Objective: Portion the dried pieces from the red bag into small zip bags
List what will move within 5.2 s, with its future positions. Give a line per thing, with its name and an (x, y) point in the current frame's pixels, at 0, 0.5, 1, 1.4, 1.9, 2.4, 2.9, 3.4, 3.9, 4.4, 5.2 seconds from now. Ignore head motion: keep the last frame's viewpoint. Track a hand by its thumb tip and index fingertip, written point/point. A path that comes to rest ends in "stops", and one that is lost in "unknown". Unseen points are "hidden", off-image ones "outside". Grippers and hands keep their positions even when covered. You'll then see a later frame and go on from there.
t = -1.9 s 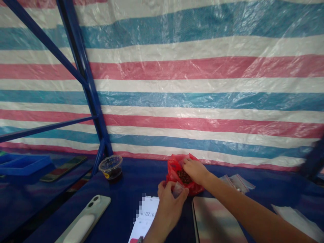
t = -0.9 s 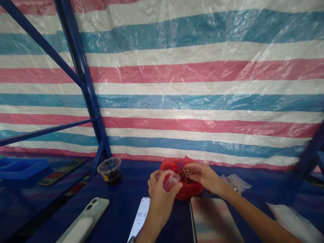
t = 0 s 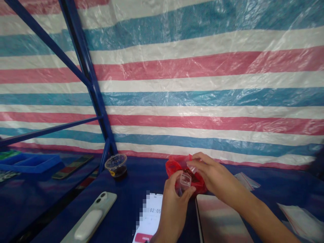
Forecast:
small clear zip bag: (184, 185) (194, 204) (192, 199) (186, 196) (184, 184) (188, 186) (187, 191) (186, 199) (182, 190) (182, 184) (186, 190)
small clear scoop cup: (192, 167) hidden hidden hidden (199, 167) (195, 178) (197, 163) (196, 165) (195, 167) (194, 170) (191, 176)
left hand: (191, 185)/(183, 172) (200, 186)/(198, 191) (194, 179)/(197, 186) (191, 178)/(192, 185) (190, 184)/(185, 173) (194, 189)/(189, 174) (190, 187)/(188, 179) (191, 186)/(187, 187) (186, 173)/(184, 181) (187, 182)/(181, 174) (191, 188)/(186, 175)
right hand: (201, 172)/(184, 167) (197, 174)/(194, 179) (203, 185)/(192, 187) (201, 183)/(186, 180) (200, 173)/(192, 166) (201, 180)/(189, 180) (203, 166)/(190, 162) (201, 172)/(191, 167) (197, 177)/(189, 175) (197, 176)/(188, 171) (197, 174)/(189, 180)

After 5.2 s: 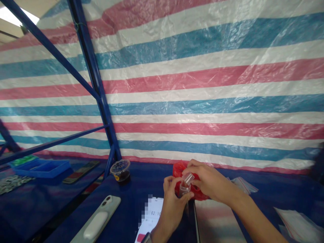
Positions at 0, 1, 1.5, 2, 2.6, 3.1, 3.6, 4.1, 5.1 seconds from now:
small clear zip bag: (185, 193) (180, 190) (178, 194) (182, 195) (182, 196) (178, 187) (223, 222) (220, 223) (214, 217)
left hand: (189, 191)/(185, 179) (183, 175)/(182, 178) (184, 184)/(181, 183) (185, 195)/(183, 183) (187, 195)/(184, 184) (181, 185)/(178, 175) (216, 207)/(211, 191) (220, 205)/(218, 203) (195, 189)/(196, 185)
right hand: (195, 178)/(186, 183) (189, 176)/(182, 177) (188, 184)/(181, 182) (189, 184)/(184, 179) (189, 177)/(177, 177) (181, 182)/(178, 180) (221, 201)/(215, 200) (222, 206)/(214, 198) (228, 206)/(222, 199)

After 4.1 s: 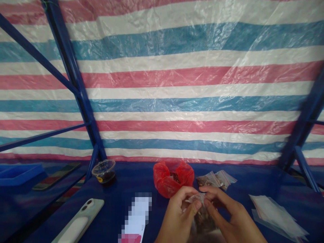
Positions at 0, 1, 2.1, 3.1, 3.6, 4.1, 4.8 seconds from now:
small clear zip bag: (201, 215) (197, 209) (197, 209) (189, 185) (182, 179) (181, 182) (181, 183)
left hand: (201, 197)/(200, 196) (180, 185)/(181, 181) (172, 187)/(178, 187) (186, 178)/(187, 176) (177, 171)/(184, 177) (181, 181)/(182, 178) (181, 180)/(182, 180)
right hand: (203, 199)/(197, 192) (210, 198)/(205, 192) (221, 187)/(218, 189) (188, 168)/(192, 177) (179, 167)/(181, 175) (178, 170)/(185, 179) (177, 173)/(182, 182)

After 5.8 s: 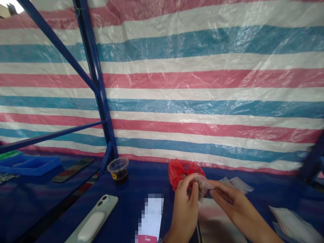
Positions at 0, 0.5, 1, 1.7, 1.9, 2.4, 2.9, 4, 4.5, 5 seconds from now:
small clear zip bag: (201, 187) (219, 227) (216, 222) (216, 222) (216, 222) (216, 221) (218, 222) (217, 207) (219, 206) (221, 208)
left hand: (197, 181)/(200, 176) (208, 204)/(211, 205) (193, 188)/(199, 191) (194, 191)/(201, 197) (194, 192)/(201, 197) (198, 197)/(204, 205) (209, 210)/(212, 219) (214, 192)/(213, 198) (214, 193)/(215, 198) (216, 197)/(218, 198)
right hand: (207, 189)/(201, 186) (224, 209)/(224, 217) (242, 194)/(238, 196) (245, 191)/(240, 195) (243, 193)/(238, 196) (230, 202)/(235, 222) (220, 201)/(219, 209) (221, 195)/(217, 199) (218, 196)/(215, 198) (220, 196)/(220, 204)

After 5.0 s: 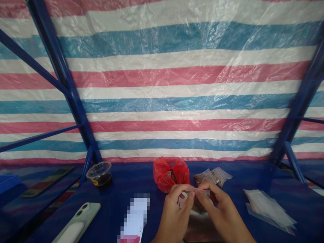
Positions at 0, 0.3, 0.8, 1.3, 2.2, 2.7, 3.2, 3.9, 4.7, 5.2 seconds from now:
small clear zip bag: (195, 200) (193, 197) (194, 202) (191, 198) (206, 178) (200, 178) (195, 180) stops
left hand: (193, 191)/(196, 191) (189, 185)/(191, 189) (191, 189)/(193, 193) (189, 187)/(190, 191) (190, 189)/(187, 177) (167, 182)/(172, 182) (161, 184)/(166, 182) (158, 188)/(157, 175) (163, 180)/(164, 170) (173, 186)/(180, 184)
right hand: (195, 189)/(196, 197) (193, 190)/(195, 192) (194, 191)/(194, 195) (196, 188)/(195, 191) (210, 168)/(208, 170) (209, 173)/(205, 170) (179, 170)/(173, 173) (186, 178)/(178, 171) (215, 165)/(213, 164) (249, 195)/(247, 193)

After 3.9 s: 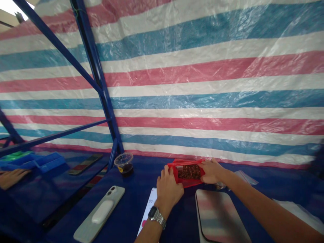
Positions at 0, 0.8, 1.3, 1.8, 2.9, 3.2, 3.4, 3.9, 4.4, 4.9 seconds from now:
small clear zip bag: hidden (299, 216) (296, 215) hidden (224, 213) (194, 188) (191, 189) (189, 187) (188, 186) (187, 188)
left hand: (176, 182)/(175, 170) (181, 176)/(182, 166) (193, 182)/(200, 181) (198, 187)/(207, 189) (220, 225)/(221, 206) (197, 189)/(199, 185) (195, 185)/(197, 185) (193, 185)/(192, 183) (192, 181)/(193, 188) (193, 183)/(193, 186)
right hand: (204, 176)/(195, 169) (239, 166)/(237, 166) (282, 206)/(278, 202) unknown

